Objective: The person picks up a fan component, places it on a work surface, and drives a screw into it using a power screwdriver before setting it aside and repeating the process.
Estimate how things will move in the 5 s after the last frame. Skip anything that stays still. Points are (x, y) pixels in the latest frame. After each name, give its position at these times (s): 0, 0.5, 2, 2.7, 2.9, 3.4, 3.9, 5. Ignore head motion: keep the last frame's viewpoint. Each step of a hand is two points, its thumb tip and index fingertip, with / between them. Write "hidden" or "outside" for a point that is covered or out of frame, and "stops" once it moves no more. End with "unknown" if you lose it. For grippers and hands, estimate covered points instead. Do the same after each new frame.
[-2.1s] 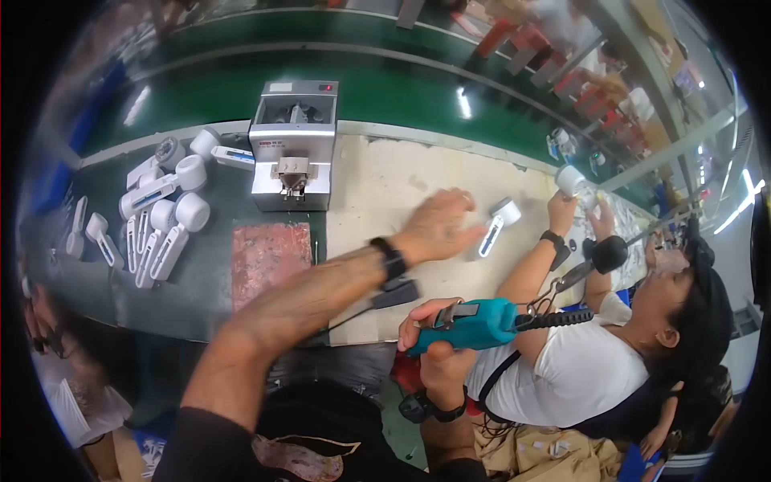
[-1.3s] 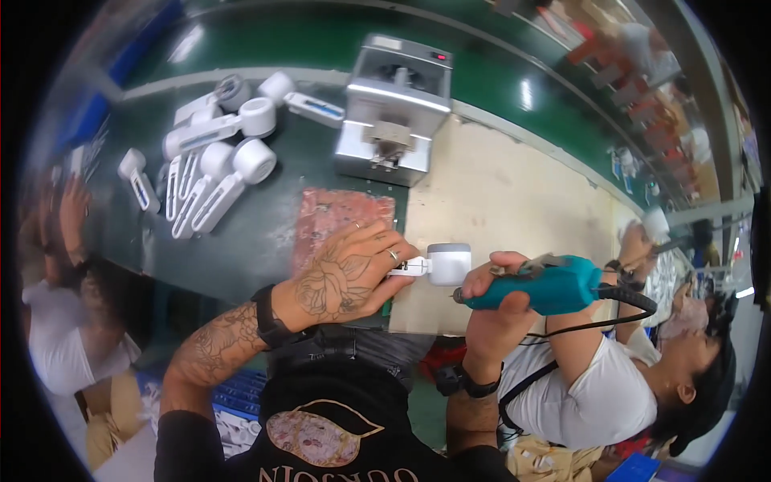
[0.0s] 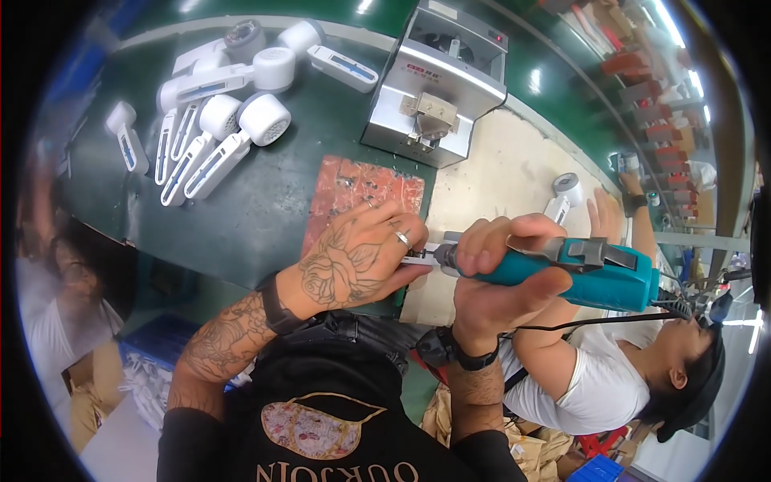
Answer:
teal power screwdriver: (566, 271) (568, 274) (523, 105) (525, 186) (523, 183) (514, 76) (542, 234) (553, 341)
white handheld fan: (424, 255) (428, 255) (402, 231) (403, 230) (402, 230) (401, 230) (401, 231) (355, 239)
left hand: (420, 270)/(417, 244) (419, 272)/(418, 247) (401, 251)/(402, 213) (400, 249)/(401, 209) (399, 247)/(399, 207) (398, 246)/(402, 213) (397, 242)/(402, 211) (341, 262)/(339, 233)
right hand: (575, 295)/(514, 215) (562, 290)/(506, 217) (479, 85)/(457, 95) (486, 179)/(466, 175) (482, 174)/(463, 174) (486, 54)/(463, 66) (518, 238)/(483, 187) (578, 360)/(537, 304)

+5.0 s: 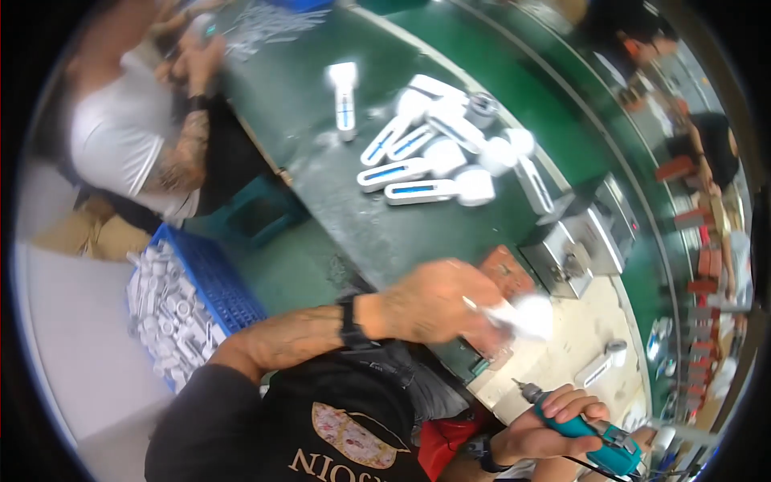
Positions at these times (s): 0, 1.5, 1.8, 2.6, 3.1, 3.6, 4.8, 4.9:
teal power screwdriver: (587, 430) (558, 452) (553, 470) (617, 394) (651, 287) (634, 316) (645, 277) (641, 276)
white handheld fan: (506, 315) (429, 101) stops
white handheld fan: (601, 364) (601, 364) (609, 355) (524, 339) (526, 327) stops
left hand: (480, 323)/(496, 305) (593, 378)/(600, 356) (605, 368)/(604, 347) (509, 345)/(525, 330) (516, 339)/(535, 311) stops
right hand: (597, 445)/(587, 405) (540, 452)/(542, 419) (535, 469)/(543, 434) (615, 410)/(599, 349) (649, 272)/(629, 253) (629, 298)/(608, 281) (642, 262)/(621, 251) (637, 260)/(618, 252)

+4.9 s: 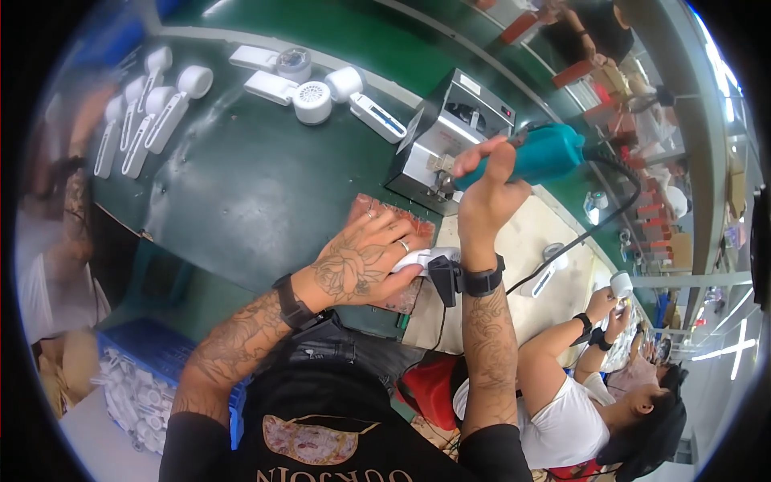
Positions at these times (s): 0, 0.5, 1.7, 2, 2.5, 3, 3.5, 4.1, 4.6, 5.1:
teal power screwdriver: (524, 158) (530, 263) (521, 363) (522, 376) (526, 387) (539, 328) (534, 163) (529, 224) (517, 230) (532, 162)
white handheld fan: (419, 260) (418, 259) (200, 103) stops
white handheld fan: (548, 269) (548, 269) (548, 269) (548, 269) (537, 251) (455, 272) (417, 261) stops
left hand: (416, 272)/(421, 244) (412, 268)/(415, 242) (245, 162)/(238, 133) (517, 267)/(517, 249) (530, 265)/(530, 240) (442, 283)/(447, 263) (412, 275)/(426, 238) stops
right hand: (509, 142)/(485, 142) (520, 270)/(483, 230) (501, 384)/(483, 331) (502, 393)/(486, 346) (505, 405)/(492, 358) (527, 342)/(499, 299) (520, 146)/(495, 140) (519, 218)/(488, 195) (496, 222)/(474, 220) (510, 145)/(490, 143)

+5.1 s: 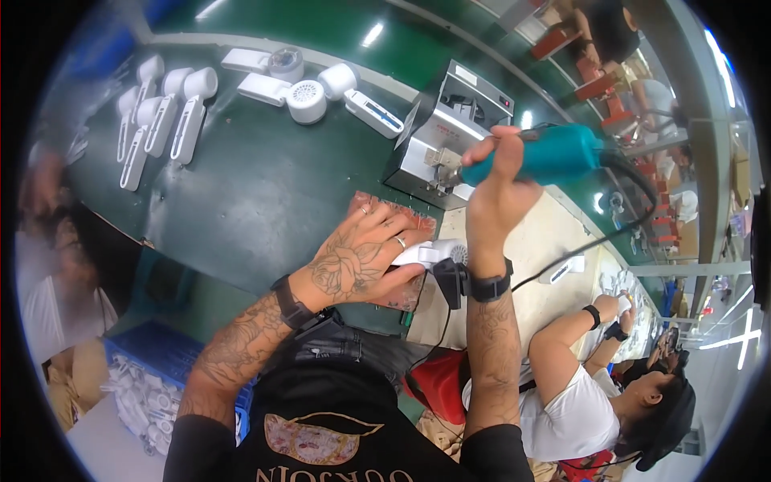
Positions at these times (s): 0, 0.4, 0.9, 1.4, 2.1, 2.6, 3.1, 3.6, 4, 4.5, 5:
teal power screwdriver: (534, 155) (536, 204) (520, 254) (510, 245) (538, 351) (542, 378) (573, 303) (521, 149) (538, 216) (519, 222) (536, 201)
white handheld fan: (422, 253) (422, 252) (422, 254) (415, 264) (202, 134) stops
white handheld fan: (563, 269) (563, 269) (563, 269) (563, 269) (563, 269) (560, 266) (435, 265) (423, 256) stops
left hand: (415, 269)/(425, 230) (411, 260)/(425, 228) (411, 265)/(425, 230) (403, 271)/(418, 244) (526, 249)/(531, 228) (555, 273)/(553, 256) (420, 271)/(425, 254) (419, 273)/(421, 235) stops
right hand: (511, 138)/(491, 137) (523, 191)/(492, 180) (501, 259)/(479, 230) (493, 249)/(471, 236) (515, 362)/(503, 325) (519, 370)/(522, 347) (575, 317)/(536, 265) (502, 133)/(485, 132) (514, 195)/(493, 183) (493, 212)/(473, 211) (518, 179)/(491, 176)

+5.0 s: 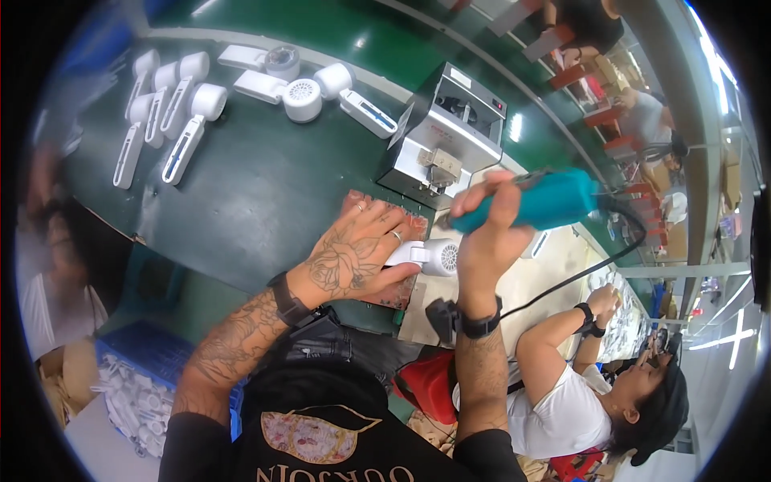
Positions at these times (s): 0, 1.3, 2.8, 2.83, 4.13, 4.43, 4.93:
teal power screwdriver: (530, 204) (516, 255) (545, 367) (547, 363) (530, 218) (515, 219) (509, 209)
white handheld fan: (416, 253) (413, 252) (214, 119) stops
white handheld fan: (535, 243) (535, 243) (554, 256) (551, 262) (421, 255) stops
left hand: (412, 268)/(412, 231) (403, 262)/(412, 232) (527, 254)/(523, 240) (521, 258)/(518, 243) (413, 269)/(421, 232) stops
right hand: (512, 182)/(486, 178) (485, 249)/(469, 242) (527, 371)/(516, 337) (530, 368)/(518, 335) (516, 212)/(485, 191) (500, 215)/(471, 200) (489, 196)/(464, 197)

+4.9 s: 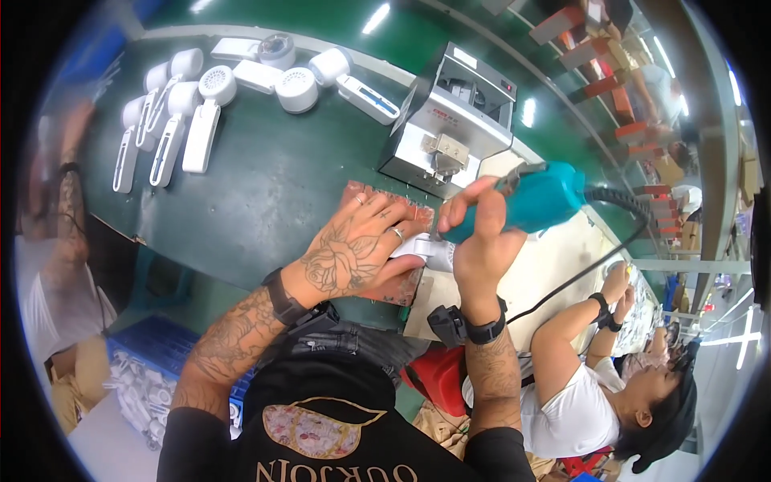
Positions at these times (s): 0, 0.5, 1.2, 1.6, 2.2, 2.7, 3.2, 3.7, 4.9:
teal power screwdriver: (518, 202) (525, 146) (523, 248) (516, 247) (540, 364) (533, 372) (565, 343) (532, 138) (522, 210)
white handheld fan: (422, 247) (419, 248) (418, 248) (410, 249) (217, 141) stops
white handheld fan: hidden (554, 222) (554, 222) (554, 222) (554, 222) (553, 215) (455, 263) (418, 251) (419, 246)
left hand: (416, 263)/(422, 221) (412, 257)/(420, 224) (408, 257)/(422, 223) (407, 262)/(421, 228) (267, 163)/(256, 123) (550, 230)/(544, 206) (439, 274)/(436, 256) (411, 267)/(421, 227) (411, 261)/(418, 220)
right hand: (495, 189)/(469, 189) (506, 130)/(487, 132) (496, 247)/(475, 232) (490, 241)/(471, 229) (516, 379)/(508, 330) (511, 381)/(507, 339) (559, 361)/(530, 313) (511, 116)/(494, 114) (500, 195)/(478, 195)

